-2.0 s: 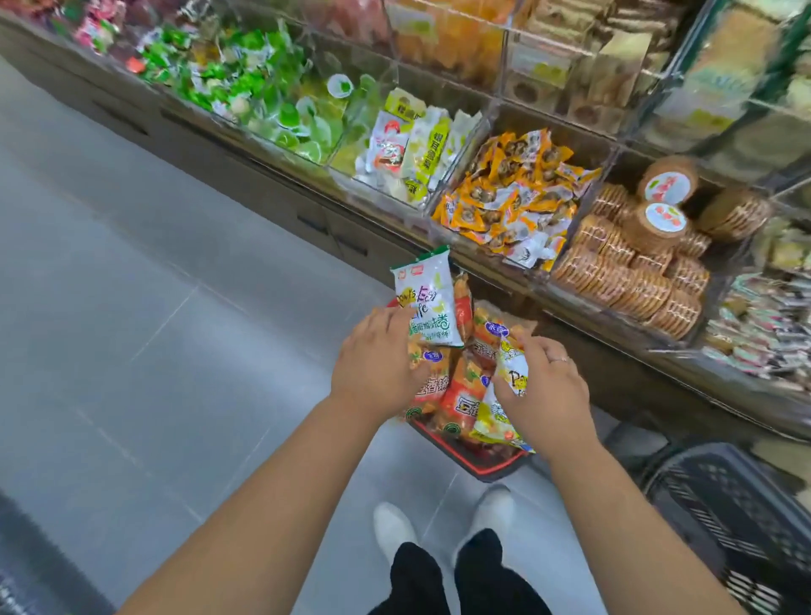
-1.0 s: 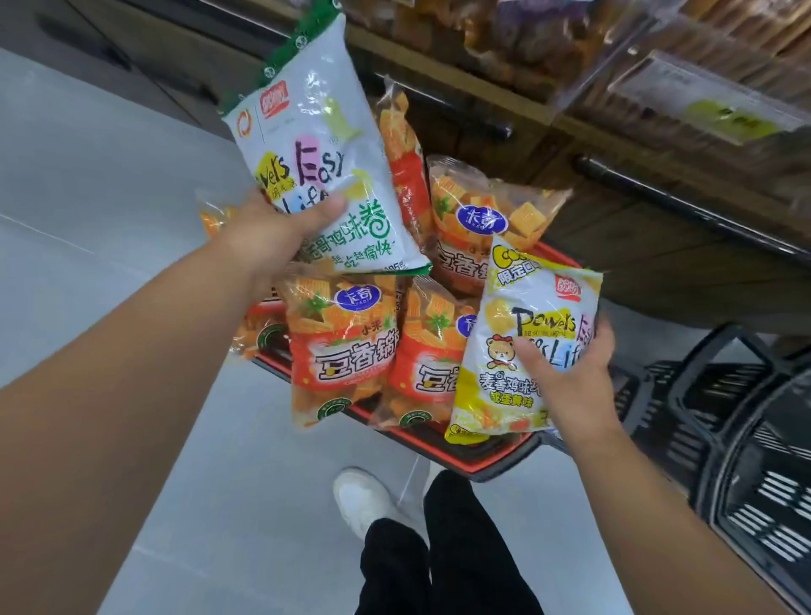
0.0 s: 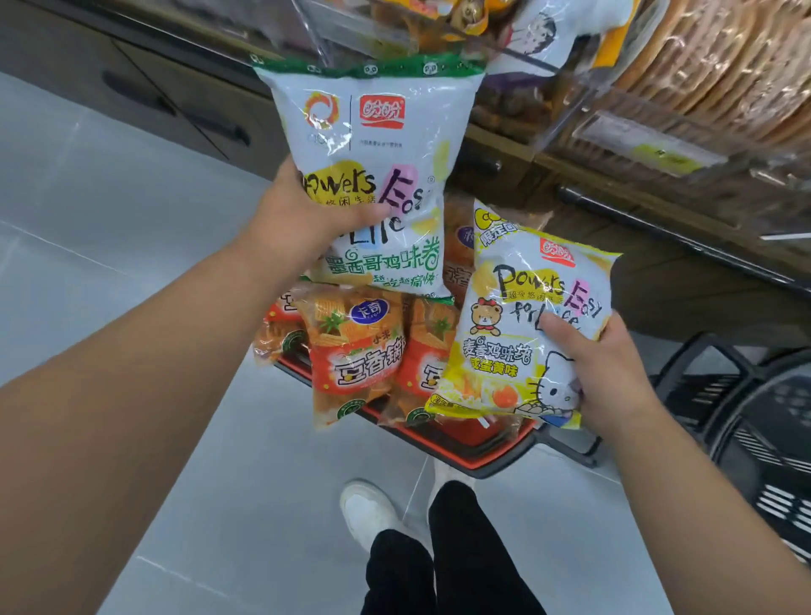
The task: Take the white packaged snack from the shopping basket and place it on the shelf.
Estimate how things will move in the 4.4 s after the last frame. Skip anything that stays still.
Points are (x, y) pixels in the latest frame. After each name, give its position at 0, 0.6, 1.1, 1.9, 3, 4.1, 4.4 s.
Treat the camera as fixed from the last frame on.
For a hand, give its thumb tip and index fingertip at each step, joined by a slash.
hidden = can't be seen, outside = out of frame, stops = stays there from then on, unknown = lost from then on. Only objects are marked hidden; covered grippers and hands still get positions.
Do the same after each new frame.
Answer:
white snack bag with green trim: (370, 178) (24, 254) hidden hidden hidden hidden hidden
white and yellow Hello Kitty snack bag: (530, 320) (453, 306) hidden hidden hidden hidden hidden
left hand: (388, 207)/(347, 163) outside/(19, 225) unknown
right hand: (539, 319)/(559, 302) (462, 265)/(546, 183) unknown

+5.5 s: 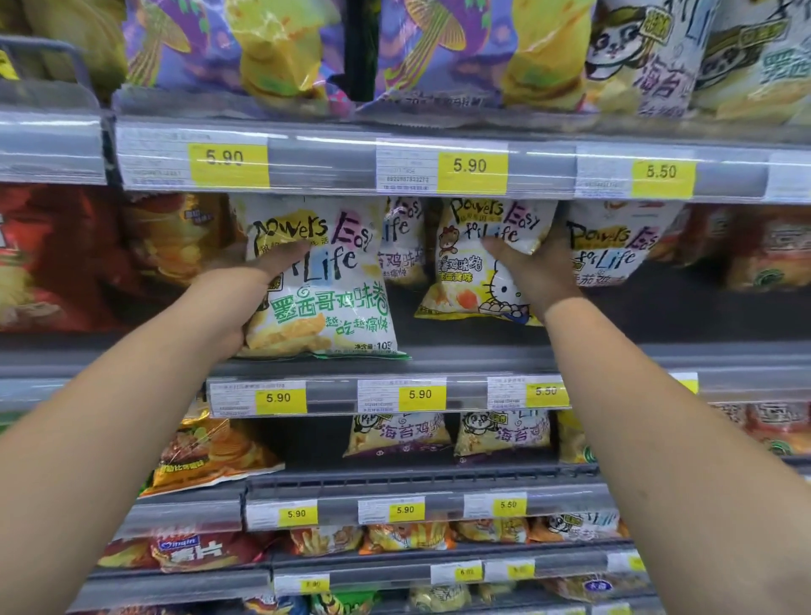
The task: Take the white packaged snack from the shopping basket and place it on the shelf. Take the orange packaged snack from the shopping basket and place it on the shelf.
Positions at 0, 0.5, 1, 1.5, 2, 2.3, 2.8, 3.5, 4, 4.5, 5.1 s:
white snack bag with green trim: (317, 269) (344, 265) (366, 258) (372, 253) (372, 252) (373, 250) (373, 250) hidden hidden hidden hidden
left hand: (305, 224)/(256, 233) (334, 221)/(289, 224) (356, 222)/(315, 224) (371, 274)/(337, 229) (367, 268)/(317, 235) (368, 300)/(315, 287) (151, 520)/(88, 430) unknown
right hand: (480, 240)/(543, 215) (478, 269)/(526, 232) (486, 269)/(533, 236) (496, 283)/(532, 243) (499, 280)/(541, 245) (474, 301)/(506, 256) (278, 466)/(292, 383) unknown

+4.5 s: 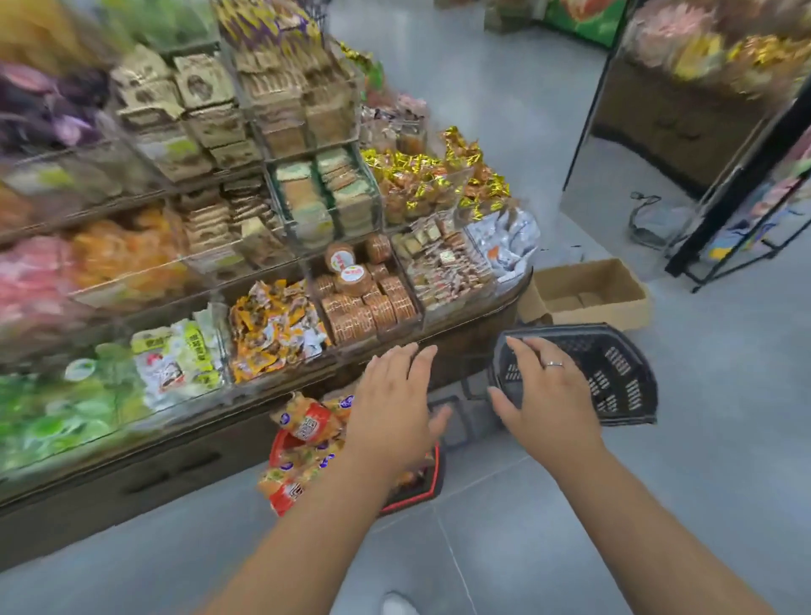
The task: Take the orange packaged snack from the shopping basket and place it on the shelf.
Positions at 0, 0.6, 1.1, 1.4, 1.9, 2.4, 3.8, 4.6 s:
orange rice cracker bag: hidden (314, 441) (328, 474) (327, 482) (326, 483) (223, 479) hidden hidden
orange rice cracker bag: hidden (352, 430) (370, 453) (371, 455) (371, 453) (283, 425) hidden hidden
left hand: (450, 398)/(430, 335) (331, 442)/(304, 417) (345, 481)/(305, 472) (346, 478)/(311, 489) (339, 481)/(311, 484) (239, 464)/(208, 478) unknown
right hand: (491, 394)/(514, 345) (364, 406)/(371, 376) (371, 456)/(382, 427) (362, 463)/(382, 438) (364, 455)/(378, 439) (288, 424)/(297, 399) unknown

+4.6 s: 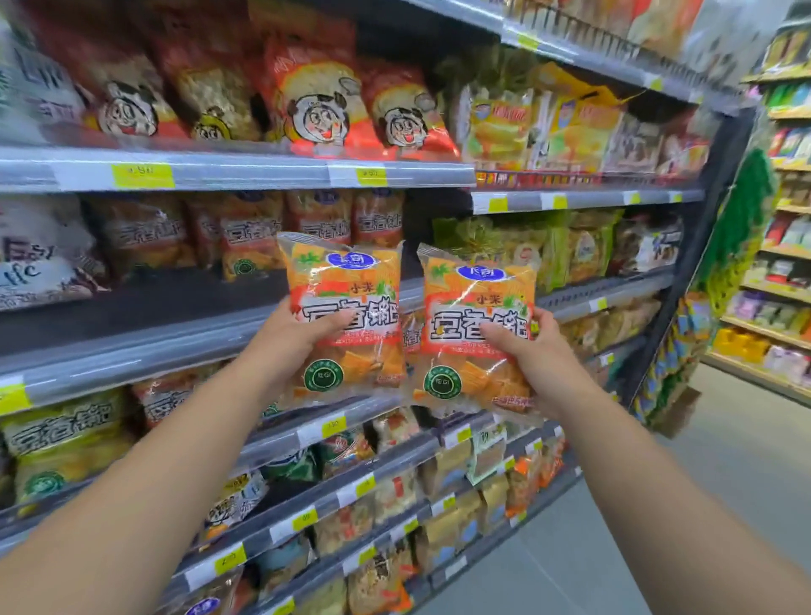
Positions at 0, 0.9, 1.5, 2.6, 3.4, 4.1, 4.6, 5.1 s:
orange rice cracker bag: (345, 317) (344, 240) (345, 238) (333, 235) (349, 228) (349, 228) hidden hidden
orange rice cracker bag: (476, 330) (406, 248) (392, 241) (384, 237) (379, 236) (379, 236) hidden hidden
left hand: (357, 313)/(340, 294) (357, 221)/(330, 237) (363, 250)/(312, 230) (338, 257)/(304, 233) (355, 263)/(313, 226) (275, 347)/(205, 315) unknown
right hand: (481, 324)/(515, 304) (421, 226)/(417, 231) (406, 234)/(416, 221) (400, 248)/(418, 210) (406, 259)/(417, 218) (298, 330)/(277, 293) outside unknown

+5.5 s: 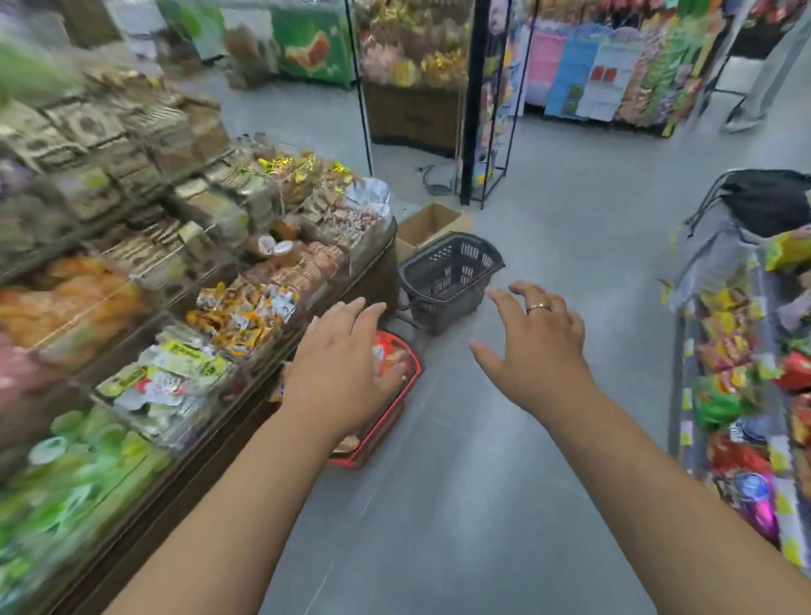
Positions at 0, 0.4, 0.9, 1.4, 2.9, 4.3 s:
orange rice cracker bag: hidden (306, 310) (306, 310) (287, 354) (281, 280) outside
orange rice cracker bag: hidden (340, 313) (340, 313) (303, 332) (324, 291) hidden
left hand: (399, 357)/(371, 299) (315, 325)/(295, 292) (302, 344)/(283, 329) (307, 388)/(292, 400) (305, 315)/(295, 319) outside
right hand: (465, 331)/(483, 280) (356, 305)/(364, 275) (331, 335)/(340, 313) (333, 362)/(339, 337) (350, 320)/(367, 311) unknown

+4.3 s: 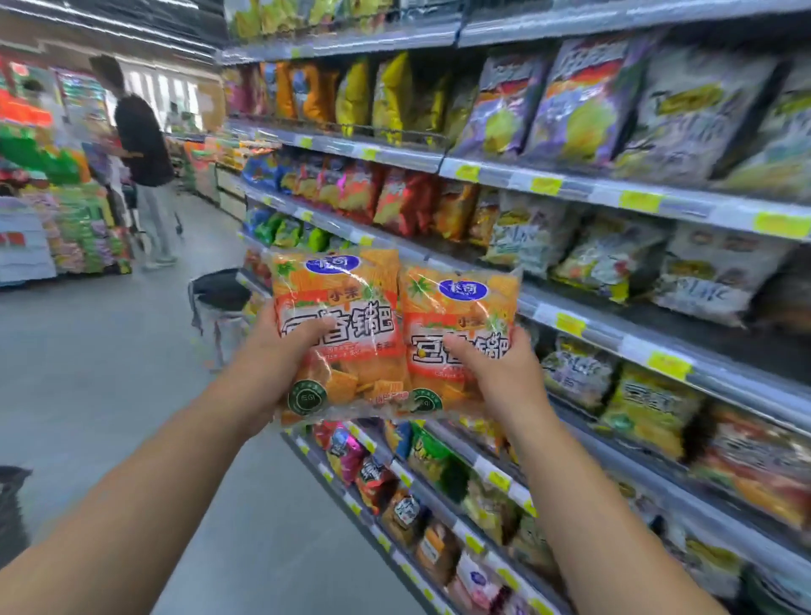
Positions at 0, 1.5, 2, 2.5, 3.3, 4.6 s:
orange rice cracker bag: (340, 332) outside outside outside outside outside
orange rice cracker bag: (459, 340) outside outside outside outside outside
left hand: (333, 317)/(313, 299) outside outside outside outside outside/(810, 296)
right hand: (445, 329)/(482, 318) outside outside outside outside outside

